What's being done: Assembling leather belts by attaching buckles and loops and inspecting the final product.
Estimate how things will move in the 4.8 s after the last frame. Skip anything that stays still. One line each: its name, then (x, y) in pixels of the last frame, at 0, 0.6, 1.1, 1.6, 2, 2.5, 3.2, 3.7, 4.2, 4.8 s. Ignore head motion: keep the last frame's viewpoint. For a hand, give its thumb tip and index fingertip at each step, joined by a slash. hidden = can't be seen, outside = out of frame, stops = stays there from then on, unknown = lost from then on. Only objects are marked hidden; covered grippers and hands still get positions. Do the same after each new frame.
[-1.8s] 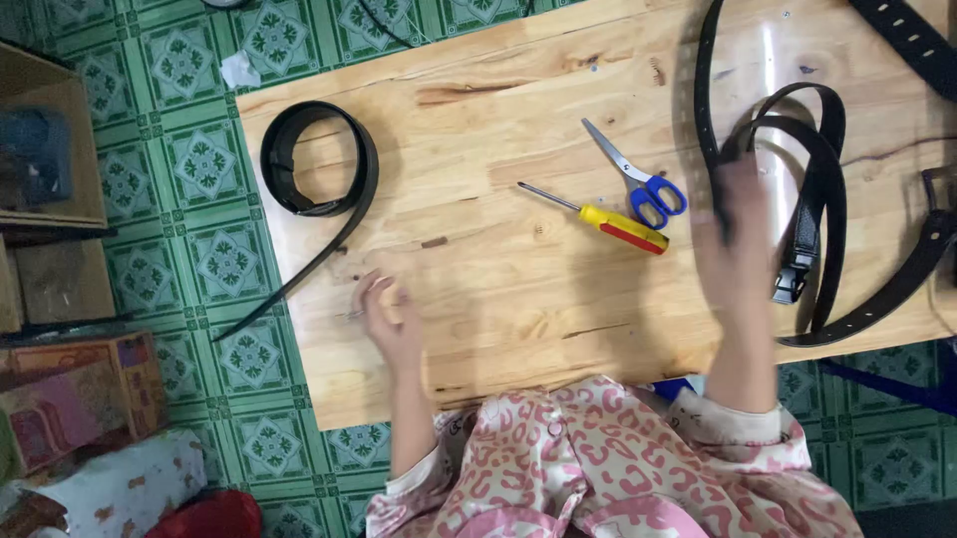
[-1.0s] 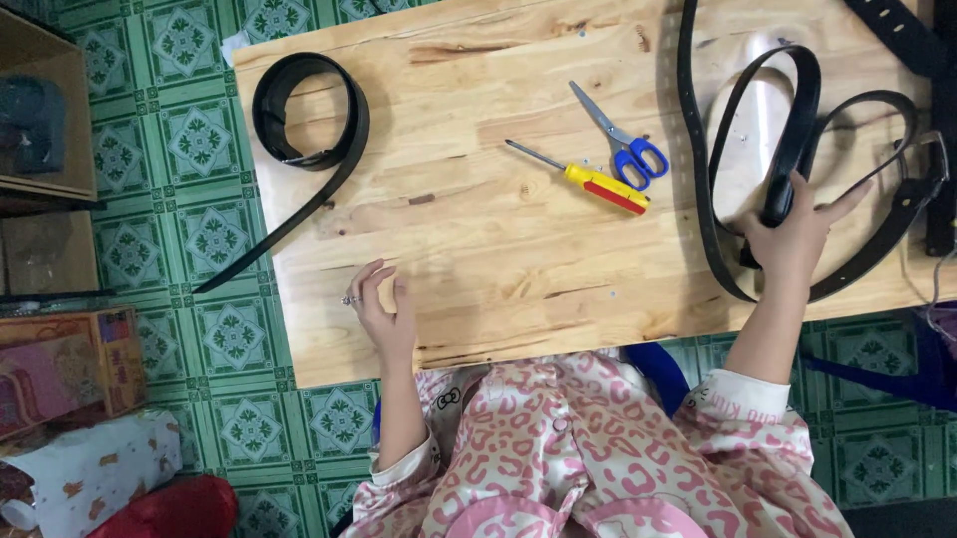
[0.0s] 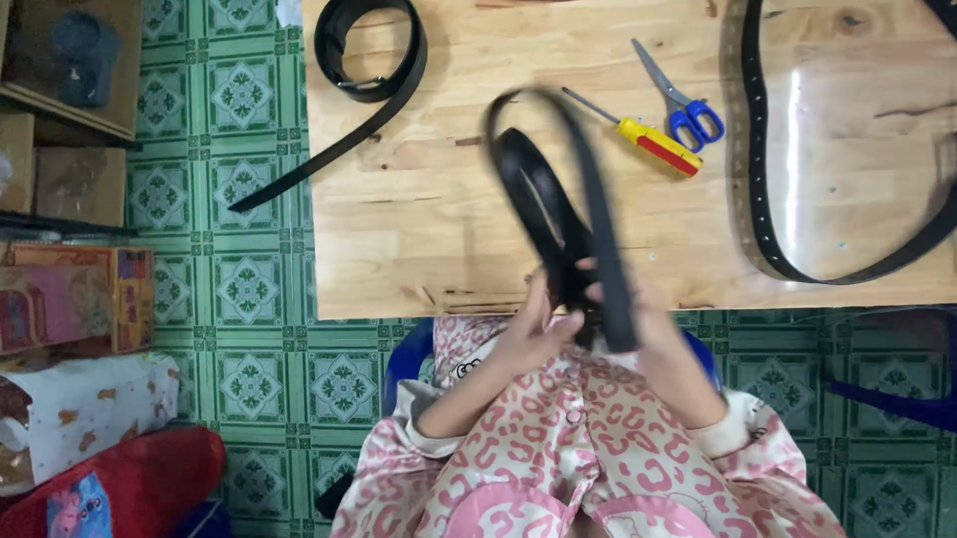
black leather belt with black clamp buckle: (565, 217) (478, 291) (470, 285) (469, 284) (466, 286) (486, 256) (557, 260) (527, 267) (566, 246) (584, 278)
left hand: (584, 319)/(565, 253) (511, 288)/(515, 256) (478, 281)/(481, 249) (488, 284)/(492, 245) (494, 287)/(495, 247) (501, 299)/(514, 289) (407, 262)/(420, 255) (394, 235)/(388, 199) (475, 237)/(451, 214) (473, 328)/(481, 270)
right hand: (593, 277)/(585, 253) (549, 300)/(544, 264) (585, 484)/(567, 461) (546, 494)/(527, 453) (538, 443)/(515, 392) (549, 332)/(546, 316) (744, 267)/(726, 280) (675, 253)/(670, 255) (485, 363)/(505, 294) (537, 310)/(539, 310)

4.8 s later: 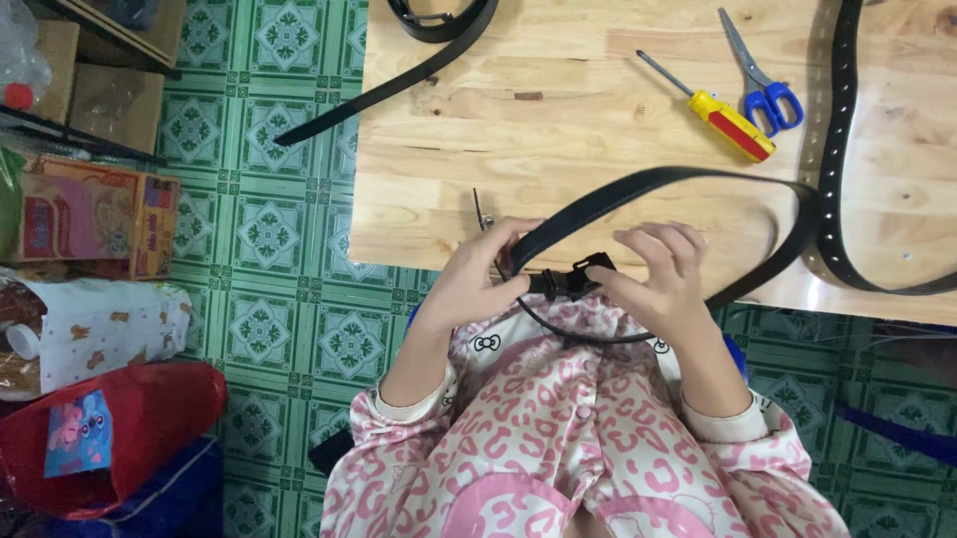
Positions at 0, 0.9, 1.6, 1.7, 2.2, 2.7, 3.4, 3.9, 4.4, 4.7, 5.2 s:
black leather belt with black clamp buckle: (658, 239) (615, 265) (578, 242) (599, 229) (575, 239) (596, 288) (596, 276) (604, 279) (601, 295) (570, 280) (608, 288)
left hand: (527, 279)/(546, 217) (557, 261)/(563, 254) (484, 230)/(472, 204) (515, 242)/(495, 214) (568, 258)/(566, 263) (458, 264)/(489, 190) (541, 272)/(555, 220) (579, 283)/(572, 239) (616, 312)/(609, 270) (537, 257)/(529, 250) (598, 297)/(613, 256)
right hand: (594, 271)/(597, 271) (576, 271)/(599, 244) (615, 285)/(624, 289) (633, 257)/(634, 284) (608, 246)/(614, 194) (640, 274)/(626, 243) (626, 300)/(635, 234) (654, 269)/(650, 247) (630, 303)/(610, 248) (602, 299)/(612, 275) (614, 295)/(603, 265)

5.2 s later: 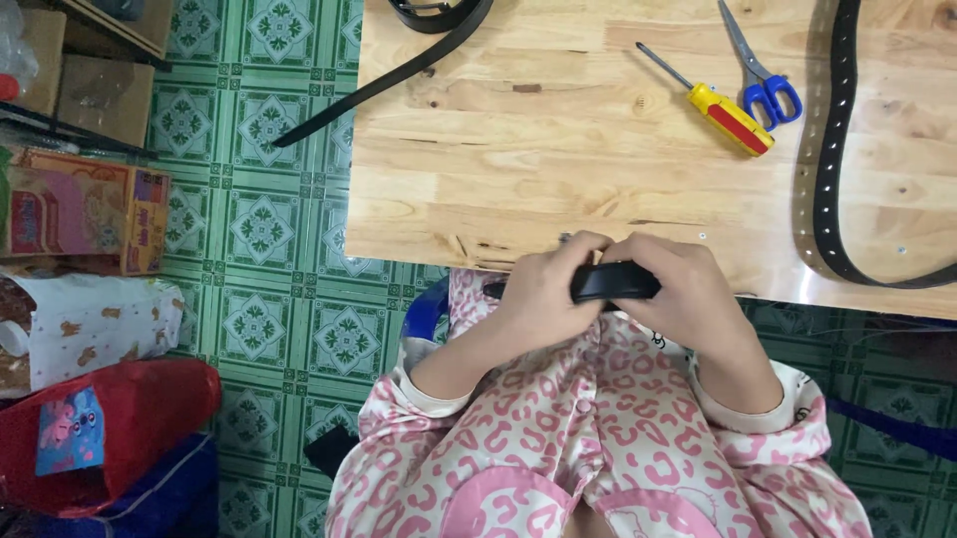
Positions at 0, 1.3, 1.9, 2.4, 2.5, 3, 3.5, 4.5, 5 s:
black leather belt with black clamp buckle: (606, 281) (559, 258) (605, 273) (572, 246) (611, 247) (595, 282) (526, 223) (492, 257) (573, 265)
left hand: (595, 290)/(610, 248) (515, 252)/(493, 243) (566, 288)/(572, 222) (520, 247)/(505, 215) (563, 259)/(547, 237) (563, 224)/(591, 188) (442, 238)/(481, 177) (418, 207)/(441, 155) (534, 235)/(556, 212)
right hand: (611, 288)/(600, 257) (604, 269)/(612, 276) (654, 285)/(648, 263) (625, 264)/(638, 257) (671, 248)/(683, 238) (601, 292)/(599, 270) (544, 328)/(522, 267) (712, 224)/(700, 238) (665, 200)/(639, 203)

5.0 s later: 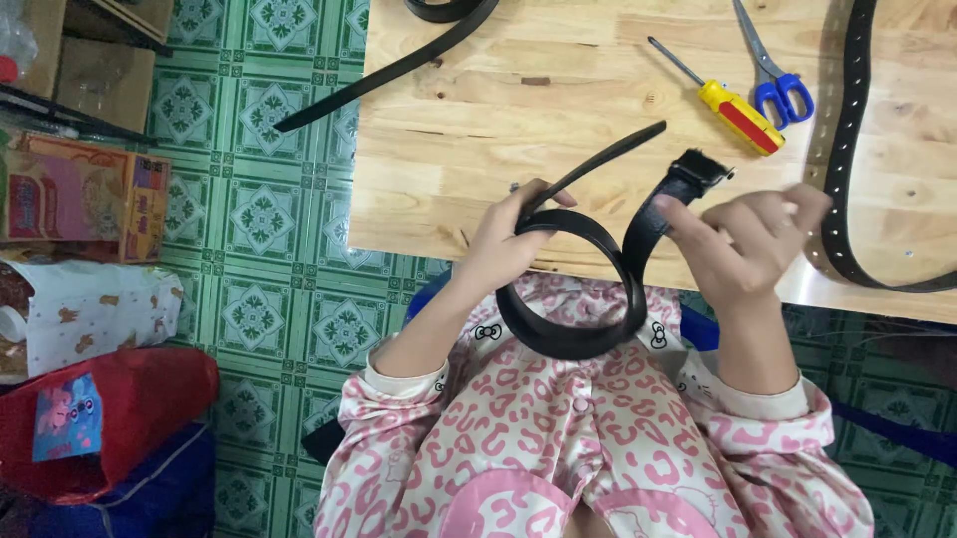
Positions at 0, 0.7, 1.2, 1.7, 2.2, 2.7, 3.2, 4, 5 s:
black leather belt with black clamp buckle: (586, 262) (593, 244) (586, 206) (584, 177) (571, 102) (595, 126) (609, 157) (597, 162) (597, 162)
left hand: (546, 230)/(569, 207) (566, 207)/(573, 158) (559, 148)/(551, 129) (552, 136)/(553, 78) (523, 59)/(509, 11) (572, 90)/(539, 63) (504, 111)/(493, 90) outside outside
right hand: (684, 198)/(657, 200) (612, 209)/(614, 174) (588, 141)/(591, 112) (625, 142)/(611, 97) (594, 7)/outside (600, 7)/outside (606, 21)/(594, 15) (614, 19)/(603, 11) (604, 10)/(591, 8)

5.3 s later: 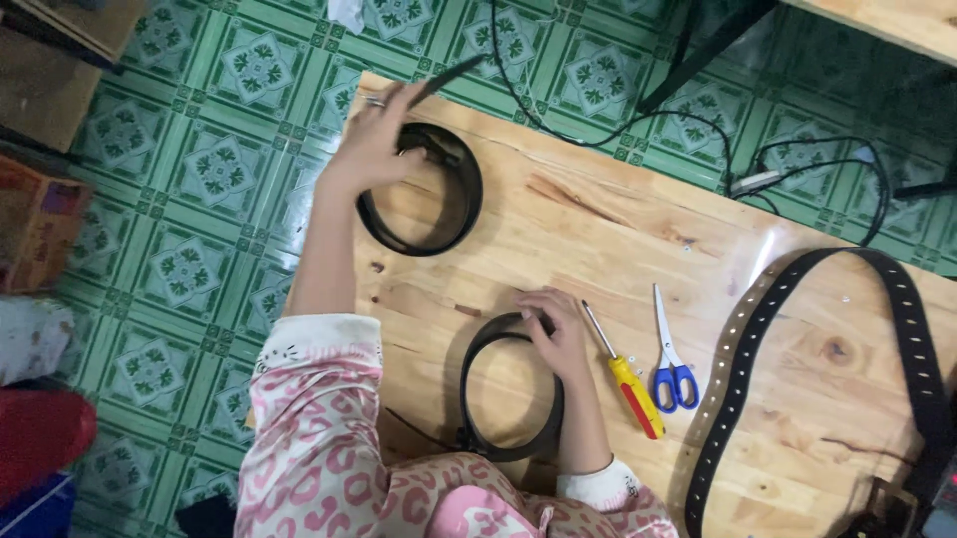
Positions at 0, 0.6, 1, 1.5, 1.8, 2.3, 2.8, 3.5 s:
black leather belt with black clamp buckle: (510, 389) (510, 389) (510, 389) (503, 392) (504, 383) (501, 388) (503, 399) (474, 441)
left hand: (420, 156)/(424, 81) (411, 149)/(386, 97) (326, 309)/(290, 276) (298, 326)/(272, 308) (299, 324)/(281, 313) (298, 324)/(277, 313) outside/(386, 514) outside
right hand: (525, 309)/(517, 307) (521, 313)/(516, 310) (531, 315)/(526, 313) (502, 468)/(516, 447) (445, 515)/(437, 503) (448, 516)/(453, 509) (468, 516)/(483, 510) outside

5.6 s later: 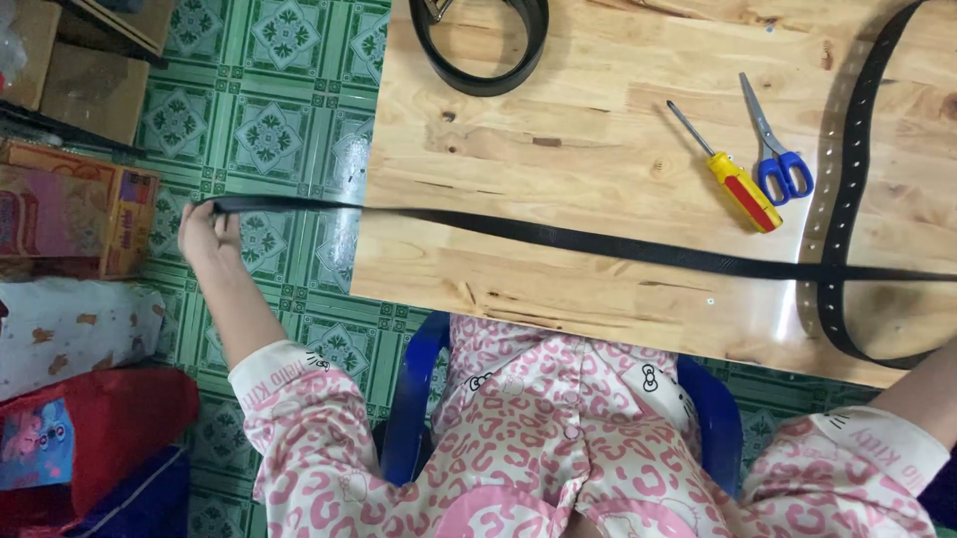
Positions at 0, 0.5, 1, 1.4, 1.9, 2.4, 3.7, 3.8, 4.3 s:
black leather belt with black clamp buckle: (598, 244) (597, 243) (529, 234) (509, 234) (562, 243) (558, 234) (529, 234) (544, 237) (587, 250)
left hand: (210, 201)/(189, 206) (216, 191)/(220, 197) (181, 203)/(156, 189) (342, 302)/(299, 297) (490, 282)/(476, 249) (411, 265)/(456, 267) (141, 359)/(147, 327) (147, 332)/(146, 299) (331, 236)/(324, 218)

